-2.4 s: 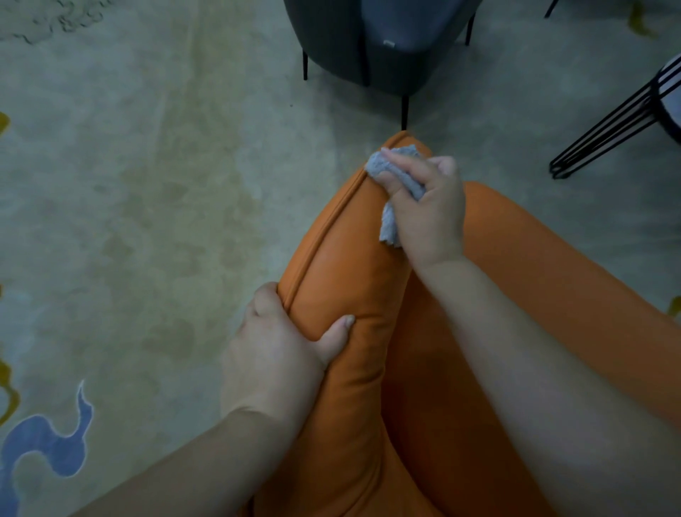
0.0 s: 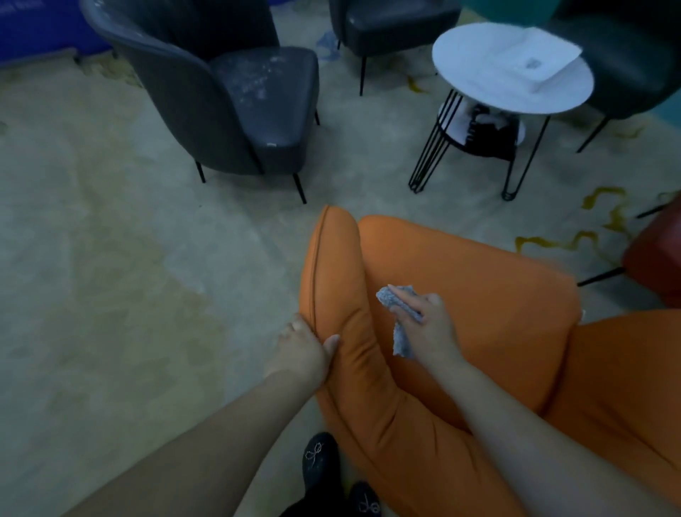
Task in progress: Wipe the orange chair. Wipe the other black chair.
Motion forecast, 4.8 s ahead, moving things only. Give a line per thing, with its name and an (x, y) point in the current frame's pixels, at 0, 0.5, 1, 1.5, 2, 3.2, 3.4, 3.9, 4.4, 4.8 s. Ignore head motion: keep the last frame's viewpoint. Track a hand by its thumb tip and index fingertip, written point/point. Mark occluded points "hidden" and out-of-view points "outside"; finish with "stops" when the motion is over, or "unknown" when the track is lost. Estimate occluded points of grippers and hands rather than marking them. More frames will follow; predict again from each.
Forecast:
light blue-grey cleaning cloth: (398, 310) (370, 280) (246, 187) (281, 108) (307, 47) outside outside outside outside (242, 29)
left hand: (334, 333)/(297, 317) (273, 308)/(251, 268) (147, 215)/(147, 182) (195, 126)/(197, 103) (232, 65)/(232, 48) outside outside outside (252, 32)/(236, 44) (237, 79)/(222, 82)
right hand: (394, 304)/(388, 282) (367, 274)/(364, 247) (242, 180)/(248, 161) (280, 102)/(283, 90) (306, 42)/(308, 33) outside outside outside outside (240, 34)/(232, 24)

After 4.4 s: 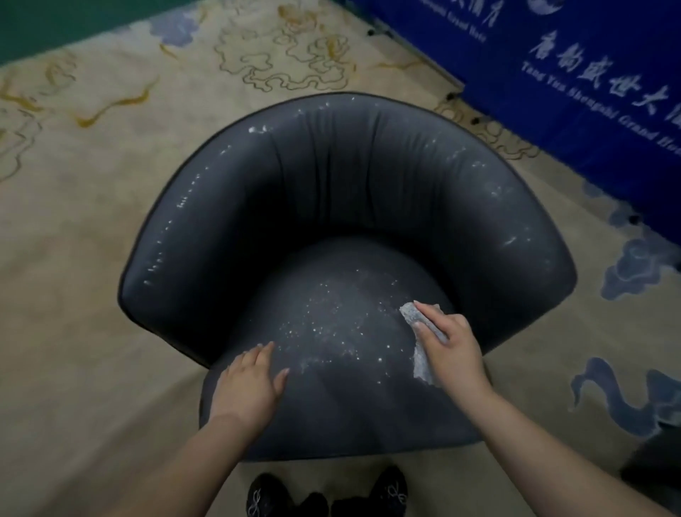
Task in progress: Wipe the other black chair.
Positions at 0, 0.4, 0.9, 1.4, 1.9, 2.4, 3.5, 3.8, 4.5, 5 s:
light blue-grey cleaning cloth: (419, 328) (362, 319) (333, 280) (317, 288) (342, 266) (361, 263) (361, 279) (372, 289) (401, 280) (403, 301)
left hand: (286, 365)/(268, 336) (271, 332)/(265, 308) (292, 296)/(294, 274) (293, 294)/(296, 275) (298, 289)/(302, 269) (328, 279)/(335, 259) (327, 278)/(333, 258) (328, 279)/(336, 260) (349, 287)/(360, 272) (349, 286)/(359, 271)
right hand: (414, 323)/(411, 302) (360, 316)/(354, 302) (330, 279)/(323, 267) (317, 286)/(306, 281) (342, 268)/(333, 258) (367, 265)/(354, 253) (362, 279)/(352, 270) (373, 291)/(361, 282) (401, 282)/(396, 269) (403, 302)/(396, 288)

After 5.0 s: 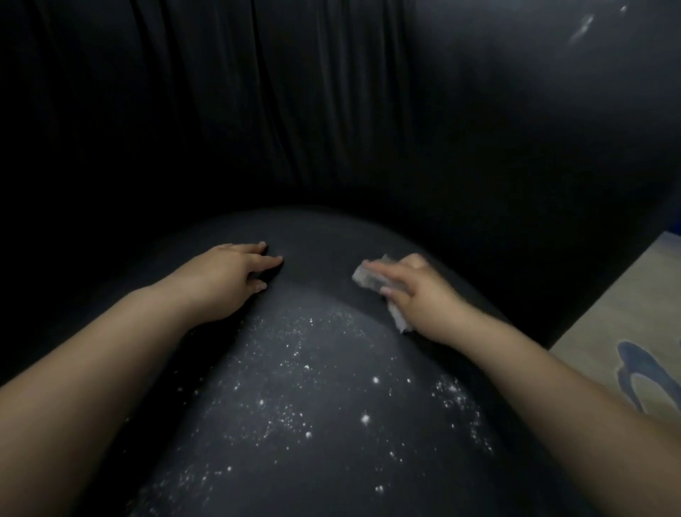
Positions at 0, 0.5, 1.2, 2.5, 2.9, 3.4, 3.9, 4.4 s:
light blue-grey cleaning cloth: (380, 282) (370, 327) (364, 246) (443, 363) (448, 355) (423, 374) (390, 389) (404, 331)
left hand: (268, 281)/(285, 250) (291, 290)/(310, 260) (285, 293)/(302, 259) (317, 315)/(346, 286) (283, 339)/(296, 323) outside outside outside/(305, 510)
right hand: (380, 285)/(361, 260) (369, 331)/(346, 300) (361, 246)/(361, 212) (441, 360)/(435, 318) (448, 354)/(443, 314) (422, 375)/(414, 332) (388, 384)/(379, 338) (402, 332)/(397, 292)

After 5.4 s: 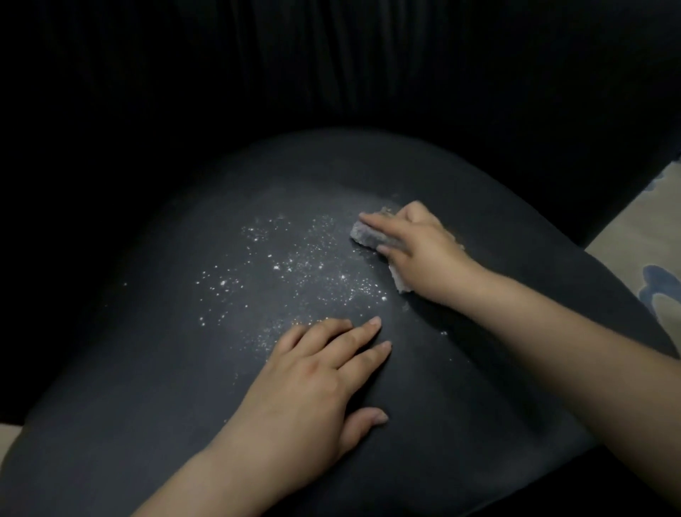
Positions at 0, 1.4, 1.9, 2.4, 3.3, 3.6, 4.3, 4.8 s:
light blue-grey cleaning cloth: (378, 241) (314, 197) (322, 201) (336, 182) (332, 164) (280, 191) (240, 247) (217, 249)
left hand: (385, 419)/(379, 354) (182, 305)/(181, 276) (171, 300)/(173, 274) (180, 306)/(183, 280) (185, 317)/(188, 289) (190, 326)/(192, 295) (192, 397)/(175, 341) (165, 411)/(154, 332)
right hand: (378, 238)/(361, 209) (315, 207)/(297, 161) (319, 215)/(317, 178) (333, 196)/(327, 158) (336, 170)/(331, 142) (287, 197)/(271, 166) (249, 257)/(218, 231) (232, 250)/(196, 228)

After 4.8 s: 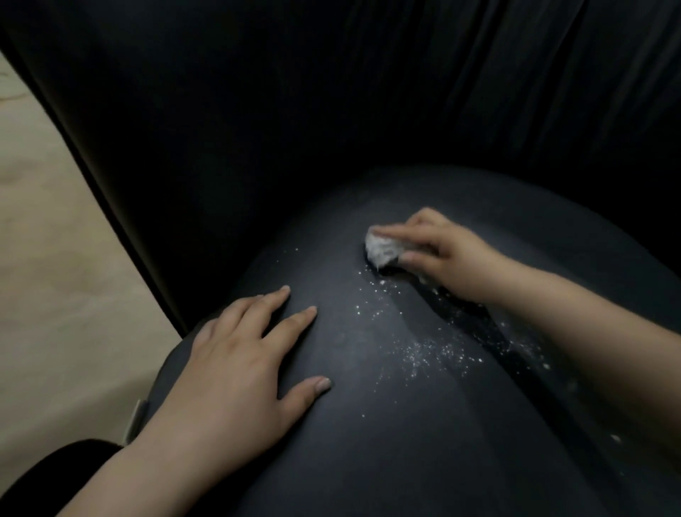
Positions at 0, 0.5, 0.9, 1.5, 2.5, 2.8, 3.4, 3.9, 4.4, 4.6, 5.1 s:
light blue-grey cleaning cloth: (385, 249) (346, 224) (273, 270) (356, 227) (359, 301) (366, 323) (397, 324) (361, 378) (439, 332) (435, 355) (542, 404)
left hand: (330, 382)/(318, 302) (324, 377)/(310, 293) (300, 385)/(283, 302) (338, 366)/(314, 284) (340, 346)/(323, 276) (332, 346)/(322, 280) (325, 349)/(320, 283) (324, 348)/(321, 282) (384, 372)/(374, 293) (398, 368)/(387, 291) (430, 363)/(421, 292)
right hand: (397, 255)/(376, 223) (352, 232)/(338, 200) (281, 271)/(257, 248) (364, 233)/(347, 208) (371, 308)/(344, 284) (372, 343)/(352, 299) (404, 338)/(392, 297) (370, 402)/(357, 350) (447, 349)/(439, 308) (446, 376)/(430, 330) (560, 422)/(538, 372)

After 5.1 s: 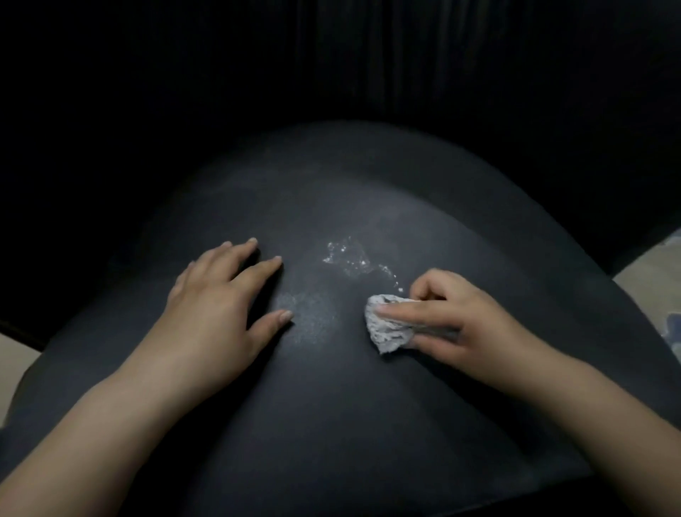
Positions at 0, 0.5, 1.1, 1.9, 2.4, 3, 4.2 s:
light blue-grey cleaning cloth: (389, 322) (409, 322) (427, 314) (468, 376) (398, 281) (359, 205) (322, 179)
left hand: (291, 313)/(280, 251) (302, 323)/(293, 263) (359, 368)/(335, 297) (370, 364)/(340, 300) (371, 362)/(338, 299) (275, 293)/(256, 250) (265, 261)/(241, 207)
right hand: (407, 332)/(382, 296) (421, 336)/(399, 298) (443, 325)/(423, 285) (479, 369)/(458, 344) (404, 291)/(391, 260) (353, 215)/(357, 181) (320, 187)/(319, 156)

